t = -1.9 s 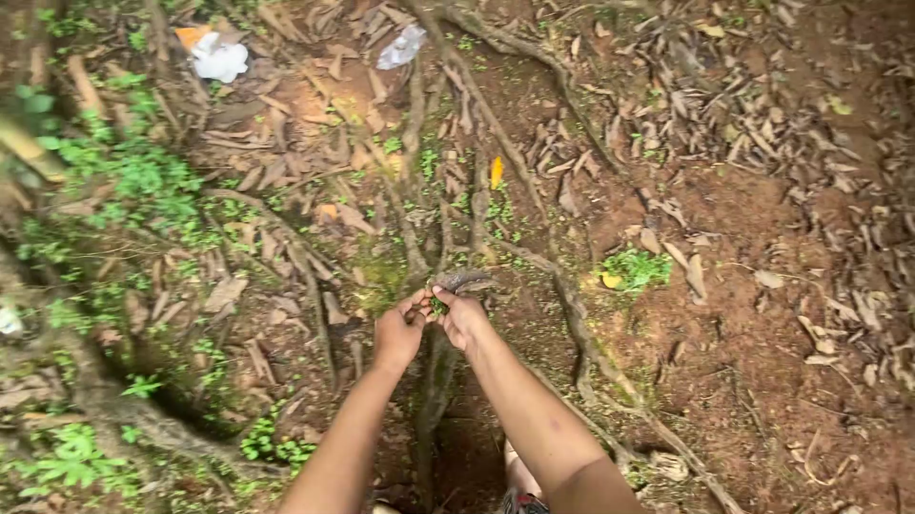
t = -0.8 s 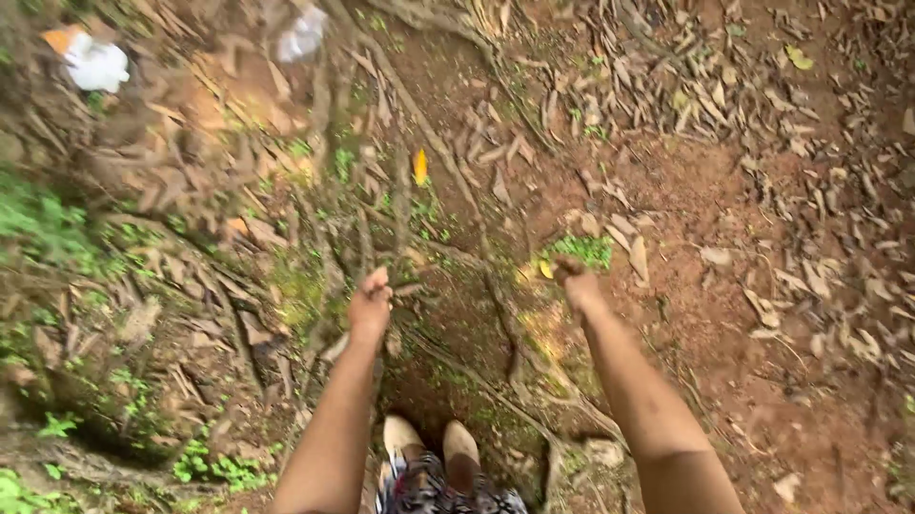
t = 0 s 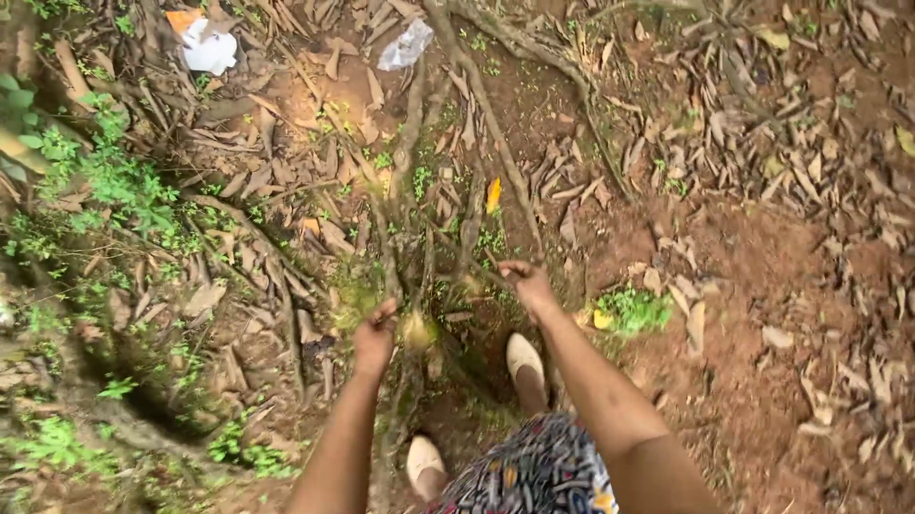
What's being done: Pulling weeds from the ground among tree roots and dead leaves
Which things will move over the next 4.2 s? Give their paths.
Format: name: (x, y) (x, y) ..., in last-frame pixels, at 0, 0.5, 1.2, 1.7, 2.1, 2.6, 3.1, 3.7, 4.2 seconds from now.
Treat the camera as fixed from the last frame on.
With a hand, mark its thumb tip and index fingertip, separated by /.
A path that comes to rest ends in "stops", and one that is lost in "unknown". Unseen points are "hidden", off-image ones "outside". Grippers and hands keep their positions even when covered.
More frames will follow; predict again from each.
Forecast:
handful of tiny green seedlings: hidden hidden (494, 236) (494, 236) (494, 236) (510, 229) (498, 225) (499, 223) (510, 220)
left hand: (401, 319)/(395, 304) (450, 265)/(444, 259) (463, 262)/(465, 254) (469, 253)/(471, 245) (482, 251)/(484, 243) (484, 242)/(483, 243) (460, 235)/(459, 235) (446, 233)/(451, 231) (456, 240)/(452, 240)
right hand: (504, 273)/(500, 266) (516, 241)/(513, 237) (492, 260)/(491, 255) (493, 261)/(492, 264) (506, 245)/(497, 239) (505, 233)/(505, 233) (493, 227)/(491, 226) (496, 227)/(493, 229) (505, 227)/(504, 224)

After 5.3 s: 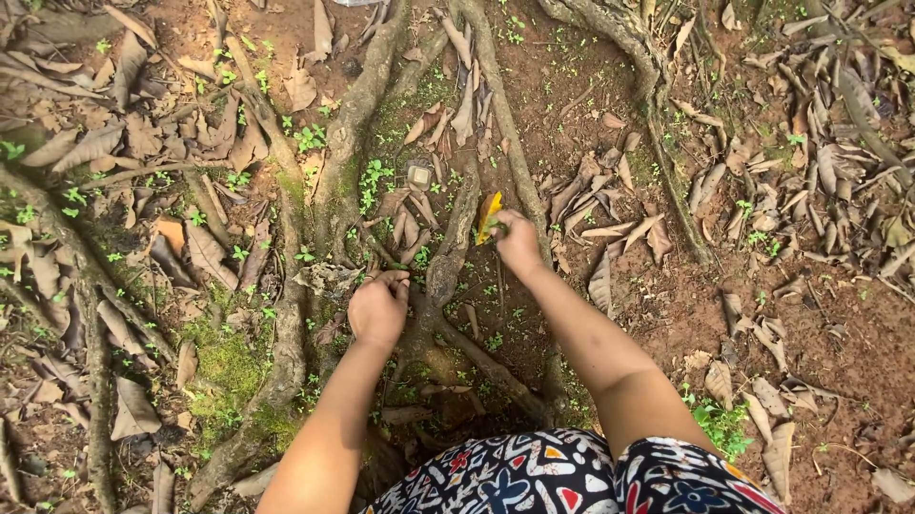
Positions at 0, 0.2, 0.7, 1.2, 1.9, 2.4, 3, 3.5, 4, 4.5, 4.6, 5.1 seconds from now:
yellow leaf: (490, 213) (491, 208) (493, 211) (493, 211) (502, 204) (505, 192) (502, 208) stops
handful of tiny green seedlings: (495, 230) (479, 235) (491, 280) (481, 234) (491, 235) (496, 215) (474, 213) (434, 232) (409, 244) (400, 252) (400, 240) (384, 219)
left hand: (405, 288)/(407, 284) (406, 289)/(407, 285) (403, 290)/(406, 285) (409, 289)/(412, 284) (406, 289)/(408, 285) (402, 288)/(404, 283) (419, 266)/(420, 270) (381, 258)/(381, 257) (338, 282)/(342, 277) (358, 292)/(360, 278) (362, 285)/(366, 280) (300, 263)/(301, 253)
right hand: (488, 231)/(486, 228) (478, 243)/(474, 239) (493, 292)/(484, 278) (470, 249)/(471, 229) (493, 241)/(489, 235) (497, 222)/(495, 215) (473, 221)/(469, 216) (428, 245)/(428, 239) (415, 249)/(410, 246) (404, 263)/(397, 251) (399, 248)/(393, 242) (377, 224)/(374, 221)

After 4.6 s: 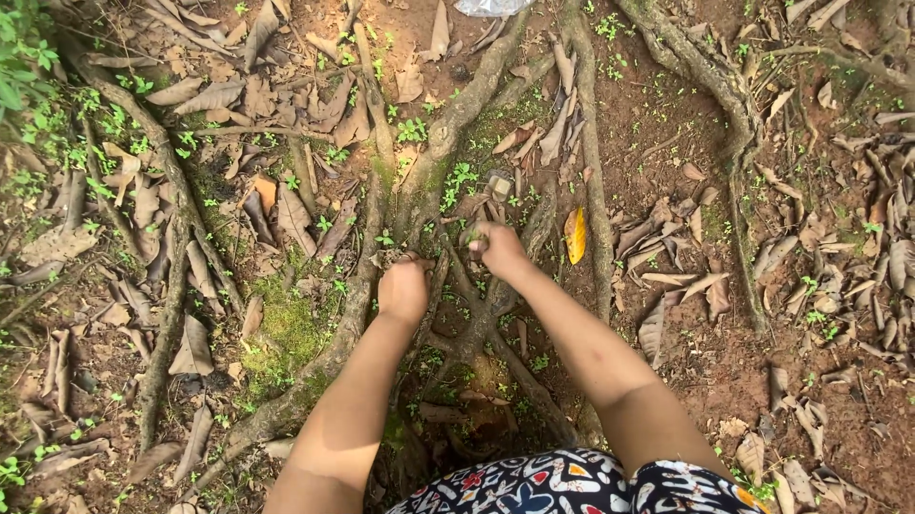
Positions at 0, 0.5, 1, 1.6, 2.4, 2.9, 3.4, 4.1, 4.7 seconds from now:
handful of tiny green seedlings: (476, 241) (465, 218) (467, 217) (481, 215) (456, 195) (461, 176) (454, 182) (408, 223) (345, 216)
left hand: (427, 277)/(431, 272) (382, 242)/(384, 234) (393, 233)/(390, 235) (432, 238)/(426, 238) (413, 216)/(423, 228) (409, 219)/(421, 232) (398, 223)/(412, 234) (343, 292)/(343, 283) (298, 264)/(301, 270)
right hand: (474, 249)/(469, 242) (458, 221)/(456, 218) (465, 224)/(459, 218) (475, 220)/(471, 214) (451, 202)/(445, 197) (458, 181)/(456, 173) (451, 187)/(444, 182) (405, 228)/(395, 223) (345, 229)/(341, 217)

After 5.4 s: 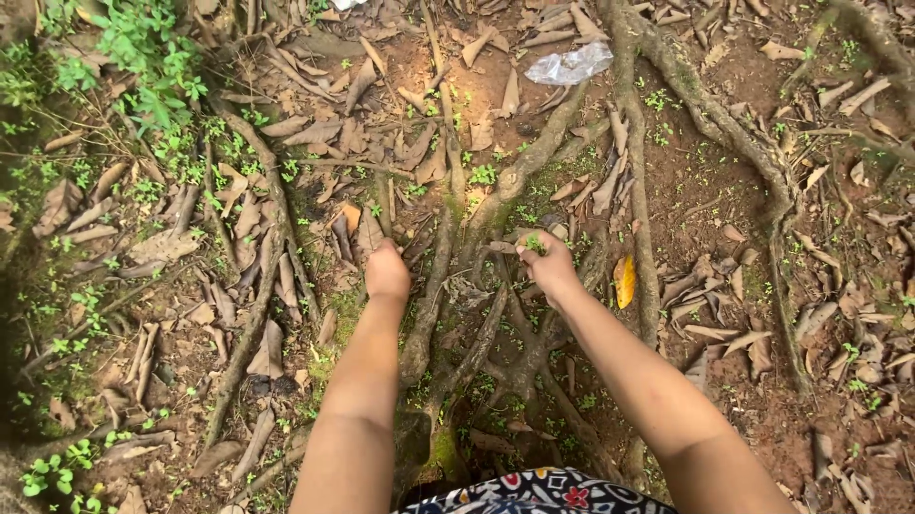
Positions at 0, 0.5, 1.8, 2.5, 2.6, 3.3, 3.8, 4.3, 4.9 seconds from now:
handful of tiny green seedlings: (533, 246) (494, 262) outside hidden hidden hidden hidden hidden hidden
left hand: (396, 249)/(394, 255) (402, 228)/(402, 229) outside (125, 500)/(144, 456) outside outside outside outside outside
right hand: (523, 252)/(518, 243) (498, 238)/(498, 232) outside (314, 405)/(313, 380) (181, 465)/(190, 435) outside outside outside outside

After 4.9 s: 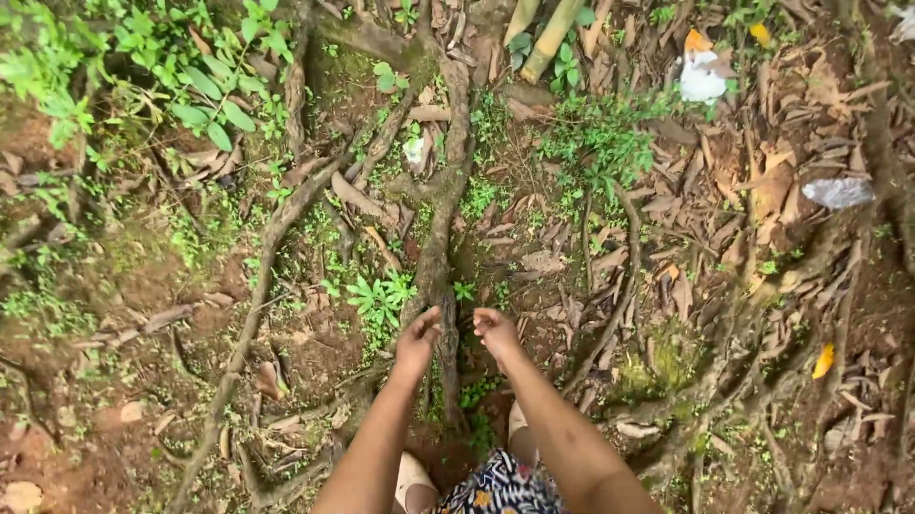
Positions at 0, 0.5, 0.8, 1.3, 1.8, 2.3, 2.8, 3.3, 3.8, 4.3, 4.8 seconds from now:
bunch of long leafy weeds: (480, 197) (480, 197) (480, 197) (480, 197) (480, 197) (480, 197) (480, 197) (480, 197) (480, 197) (475, 202) (511, 197)
left hand: (438, 326)/(438, 308) (450, 279)/(453, 262) (454, 262)/(461, 247) (443, 285)/(447, 285) (420, 326)/(420, 329) (436, 312)/(432, 308) (490, 323)/(485, 310) (478, 321)/(474, 320) (486, 300)/(489, 294) (452, 260)/(455, 255) (448, 259)/(453, 250)
right hand: (476, 319)/(475, 311) (453, 304)/(453, 283) (458, 291)/(458, 286) (460, 269)/(458, 271) (479, 259)/(476, 258) (491, 300)/(497, 297) (504, 319)/(502, 314) (507, 302)/(502, 300) (509, 275)/(511, 270) (463, 220)/(478, 211) (501, 210)/(499, 208)

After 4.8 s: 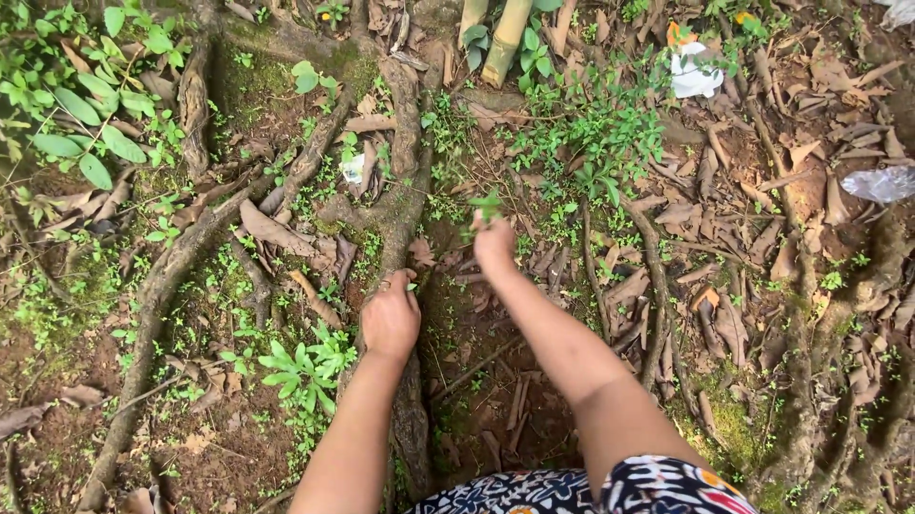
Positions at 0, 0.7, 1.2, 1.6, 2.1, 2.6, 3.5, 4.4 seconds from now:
bunch of long leafy weeds: (486, 207) (446, 191) (457, 163) (530, 181) (539, 183) (536, 185) outside hidden
left hand: (407, 298)/(414, 285) (405, 283)/(415, 273) (406, 280)/(416, 269) (465, 254)/(479, 261) (463, 275)/(479, 281) (500, 262)/(517, 260) (710, 356)/(713, 339) (545, 293)/(550, 281)
right hand: (476, 227)/(473, 227) (472, 219)/(471, 197) (481, 213)/(484, 200) (530, 240)/(531, 232) (523, 241)/(533, 226) (534, 237)/(543, 232) outside (591, 283)/(591, 265)

